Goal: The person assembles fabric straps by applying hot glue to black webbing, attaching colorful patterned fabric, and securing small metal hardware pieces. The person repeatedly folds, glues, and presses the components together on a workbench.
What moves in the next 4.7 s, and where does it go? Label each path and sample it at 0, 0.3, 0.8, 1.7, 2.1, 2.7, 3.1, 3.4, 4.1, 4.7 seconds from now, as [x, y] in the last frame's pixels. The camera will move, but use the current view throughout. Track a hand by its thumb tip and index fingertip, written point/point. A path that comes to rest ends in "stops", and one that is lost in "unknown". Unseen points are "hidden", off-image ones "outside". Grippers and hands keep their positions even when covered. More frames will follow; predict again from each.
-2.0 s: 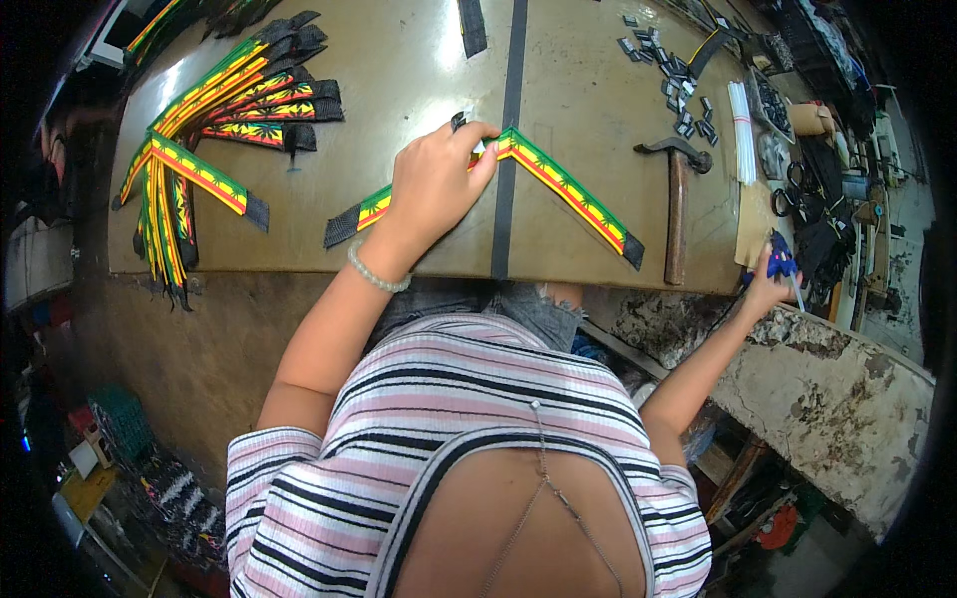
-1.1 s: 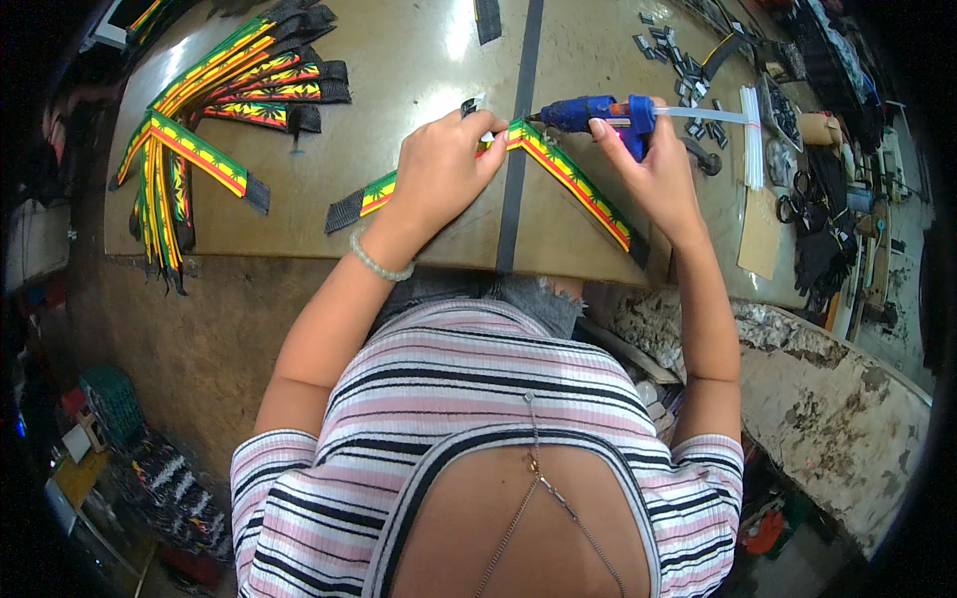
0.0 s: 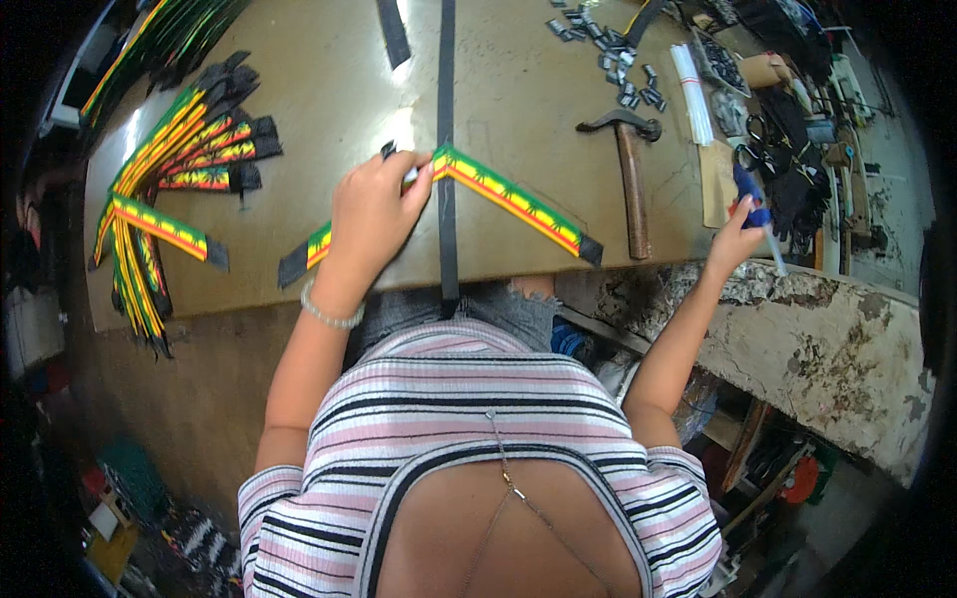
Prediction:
V-shaped green, yellow and red patterned strap: [446, 161] [447, 169] [447, 168] [445, 172] [444, 172] [446, 172] [448, 176] [449, 176] [445, 184] [446, 175]
small bunch of black and white labels: [389, 151] [388, 164] [389, 165] [359, 149] [377, 154] [385, 158] [389, 162] [391, 163] [421, 161] [379, 174]
left hand: [432, 171]/[424, 162] [427, 182]/[424, 174] [431, 180]/[428, 170] [421, 169]/[411, 173] [433, 176]/[411, 179] [427, 179]/[429, 159] [434, 178]/[431, 163] [433, 180]/[430, 164] [445, 189]/[444, 160] [416, 185]/[418, 166]
right hand: [747, 193]/[742, 202] [721, 173]/[712, 185] [600, 58]/[609, 60] [505, 192]/[504, 163] [486, 204]/[484, 191] [451, 267]/[443, 237] [452, 166]/[452, 159] [448, 160]/[457, 158] [472, 206]/[461, 181] [569, 157]/[586, 126]

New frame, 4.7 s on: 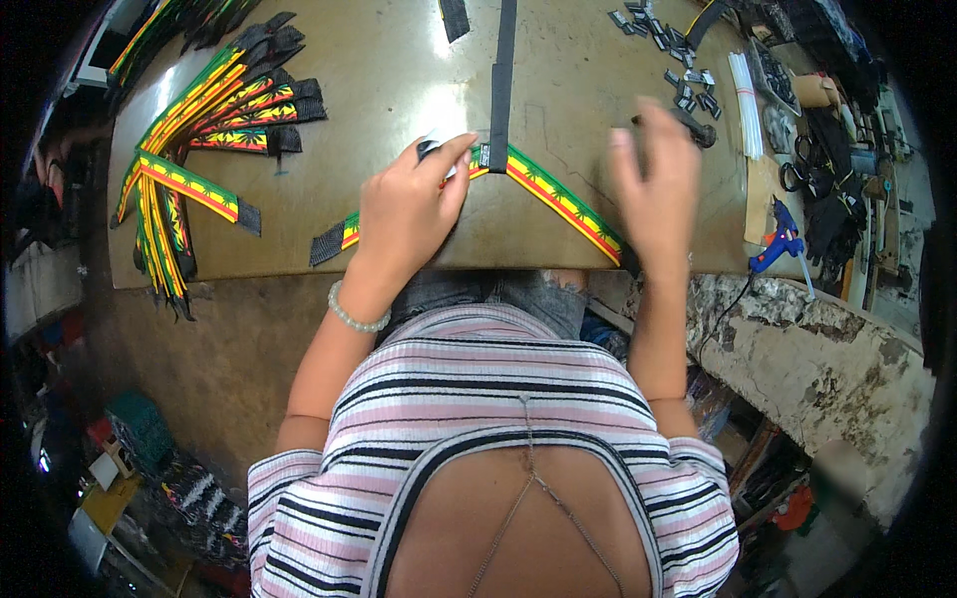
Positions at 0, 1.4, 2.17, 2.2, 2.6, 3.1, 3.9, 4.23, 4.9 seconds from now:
V-shaped green, yellow and red patterned strap: [498, 157] [501, 155] [502, 154] [501, 156] [516, 135] [497, 173] [488, 162] [494, 171] [501, 161]
black webbing strip: [499, 127] [499, 127] [499, 127] [502, 122] [524, 102] [513, 141] [491, 150] [494, 156] [500, 156]
small bunch of black and white labels: [428, 148] [401, 152] [399, 128] [403, 129] [417, 126] [420, 123] hidden hidden [453, 140]
left hand: [465, 164]/[469, 144] [453, 163]/[455, 151] [460, 149]/[461, 141] [475, 161]/[454, 147] [460, 156]/[444, 154] [473, 167]/[455, 154] [466, 162]/[473, 141] [472, 174]/[503, 152] [481, 162]/[501, 128]
right hand: [623, 153]/[643, 124] [682, 61]/[690, 72] [677, 218]/[666, 201] [724, 207]/[707, 202] [657, 192]/[628, 181] [505, 159]/[499, 170] [496, 184]/[491, 161] [503, 209]/[495, 190] [777, 227]/[790, 258]

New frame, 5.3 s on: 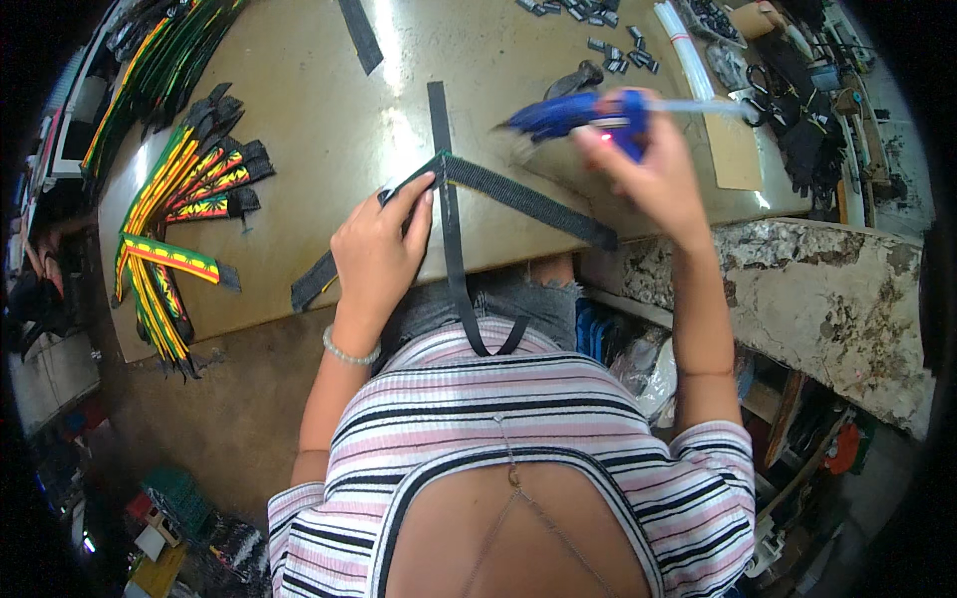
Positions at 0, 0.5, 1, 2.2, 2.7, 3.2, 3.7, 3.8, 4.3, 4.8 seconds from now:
blue hot glue gun: [588, 117] [517, 139] [726, 117] [751, 164] stops
small white and black tag: hidden hidden hidden [476, 170] [474, 189] [479, 187] [487, 193] [489, 191] [489, 190] [465, 203]
small bunch of black and white labels: [386, 196] [394, 194] [355, 194] [405, 177] [409, 178] [419, 180] [431, 183] [430, 181] hidden hidden
left hand: [423, 202]/[427, 182] [427, 201]/[430, 181] [412, 185]/[406, 159] [460, 182]/[453, 170] [449, 192]/[455, 189] [477, 184]/[472, 184] [470, 176]/[477, 207] [474, 180]/[477, 193] [479, 193]/[472, 188] [459, 212]/[454, 205]
right hand: [586, 133]/[605, 106] [503, 160]/[535, 119] [716, 121]/[710, 125] [499, 176]/[509, 167] [496, 189]/[493, 143] [498, 196]/[477, 184] [516, 224]/[509, 203] [513, 230]/[509, 201] [512, 194]/[492, 180] [483, 210]/[466, 201]

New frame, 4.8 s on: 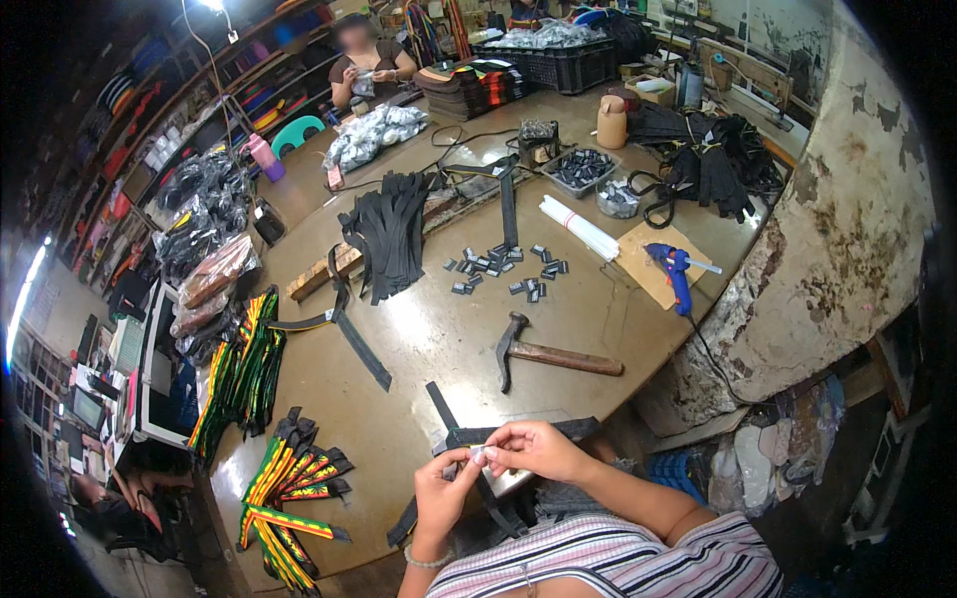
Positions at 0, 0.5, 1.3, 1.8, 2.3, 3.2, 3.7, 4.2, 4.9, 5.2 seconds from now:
V-shaped green, yellow and red patterned strap: [456, 437] [456, 437] [456, 437] [456, 437] [456, 437] [456, 437] [459, 438] [457, 437] [459, 440] [445, 456]
small white and black tag: [480, 453] [482, 458] [476, 452] [467, 433] [467, 436] [472, 430] [478, 432] [476, 429] [469, 435] [461, 450]
small bunch of black and white labels: hidden hidden [430, 453] [424, 431] [434, 449] [416, 436] [428, 437] [445, 432] [439, 436] [420, 456]
left hand: [479, 460]/[476, 456] [474, 464]/[474, 462] [469, 459]/[470, 458] [461, 438]/[454, 446] [456, 435]/[434, 450] [458, 442]/[450, 439] [470, 437]/[450, 436] [469, 438]/[460, 420] [463, 439]/[457, 421] [441, 456]/[435, 435]
right hand: [489, 454]/[480, 451] [490, 461]/[483, 459] [485, 454]/[479, 448] [474, 435]/[488, 432] [474, 439]/[489, 439] [478, 437]/[494, 432] [455, 402]/[448, 399] [438, 344]/[426, 333] [511, 443]/[482, 434] [550, 349]/[563, 330]

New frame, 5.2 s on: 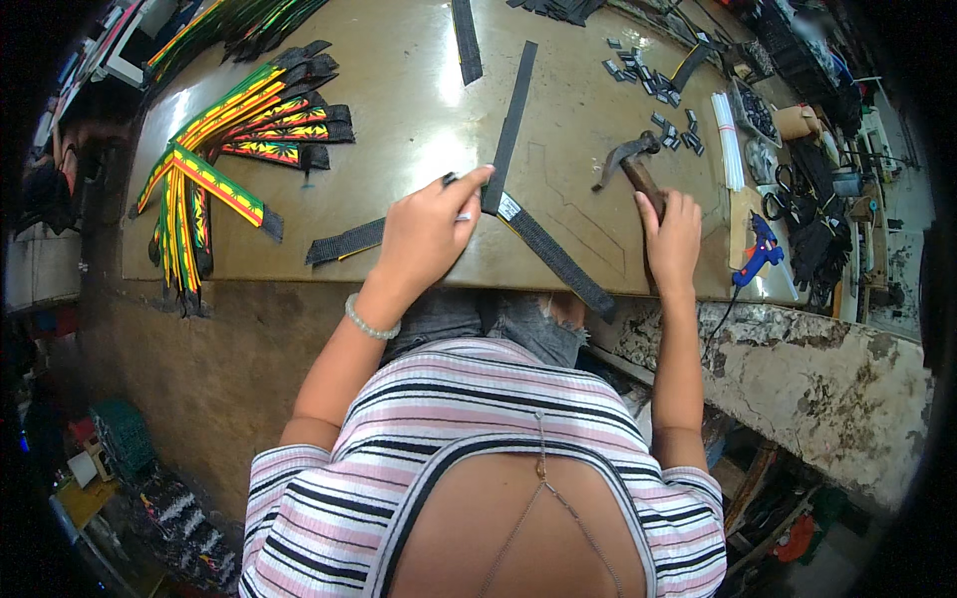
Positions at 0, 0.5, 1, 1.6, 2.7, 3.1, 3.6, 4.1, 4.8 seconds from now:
wooden-handled hammer: [648, 188] [568, 208] [624, 178] [627, 192] stops
V-shaped green, yellow and red patterned strap: [492, 200] [490, 198] [512, 184] [533, 134] [722, 47] stops
black webbing strip: [499, 164] [502, 145] [523, 152] [529, 109] [706, 73] stops
small white and black tag: [508, 208] [508, 208] [529, 192] [549, 146] hidden hidden hidden hidden hidden
black-backed Y-shaped strap assembly: [465, 30] [465, 30] [465, 30] [465, 30] outside outside [736, 46] stops
small bunch of black and white labels: [449, 179] [420, 183] [478, 159] [429, 200] [418, 206] [418, 205] [426, 207] [405, 198] [447, 208]
left hand: [474, 196]/[486, 170] [450, 200]/[451, 169] [538, 212]/[491, 173] [476, 217]/[481, 192] [450, 212]/[456, 202] [453, 212]/[459, 204] [458, 214]/[462, 207] [444, 205]/[446, 190] [485, 223]/[472, 227]
right hand: [647, 194]/[667, 192] [544, 227]/[568, 214] [629, 201]/[644, 184] [565, 160]/[564, 151] outside outside outside outside outside

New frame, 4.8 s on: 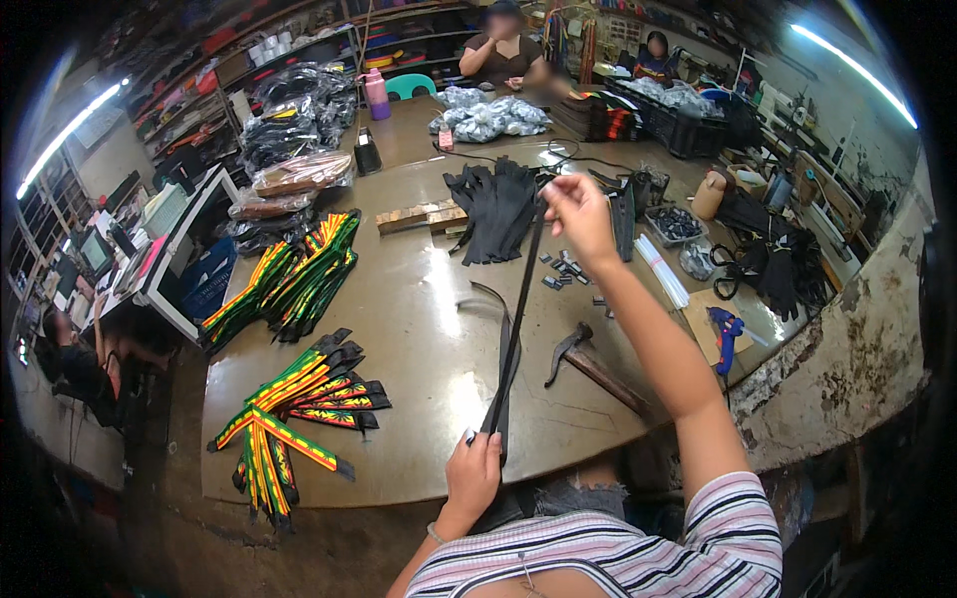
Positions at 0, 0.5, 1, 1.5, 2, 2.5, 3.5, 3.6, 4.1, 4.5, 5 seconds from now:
black webbing strip: [504, 374] [497, 373] [477, 365] [465, 371] [488, 397] [490, 390] [484, 357] [484, 357] [485, 366] [483, 377] [483, 377]
black webbing strip: [526, 284] [651, 201] [621, 325] [487, 201] hidden hidden hidden hidden hidden hidden hidden
black webbing strip: [507, 336] [515, 338] [504, 335] [491, 344] [462, 338] hidden hidden hidden hidden hidden hidden
small bunch of black and white labels: [470, 437] [480, 401] [443, 398] [406, 394] [425, 414] [417, 426] [490, 455] [493, 455] [496, 466] [493, 477] [488, 475]
left hand: [499, 438]/[492, 444] [506, 439]/[488, 421] [462, 406]/[437, 391] [439, 398]/[427, 398] [442, 425]/[439, 421] [430, 425]/[433, 412] [511, 464]/[506, 457] [513, 463]/[507, 458] [516, 472]/[512, 466] [517, 485]/[512, 481] [518, 486]/[513, 475]
right hand: [545, 187]/[549, 183] [707, 155]/[694, 126] [616, 275]/[610, 259] [453, 319]/[450, 302] [475, 316]/[459, 307] [528, 85]/[531, 81] [465, 266]/[465, 268] [464, 274]/[467, 277] [476, 333]/[478, 309] [473, 352]/[471, 326] [689, 352]/[696, 347]

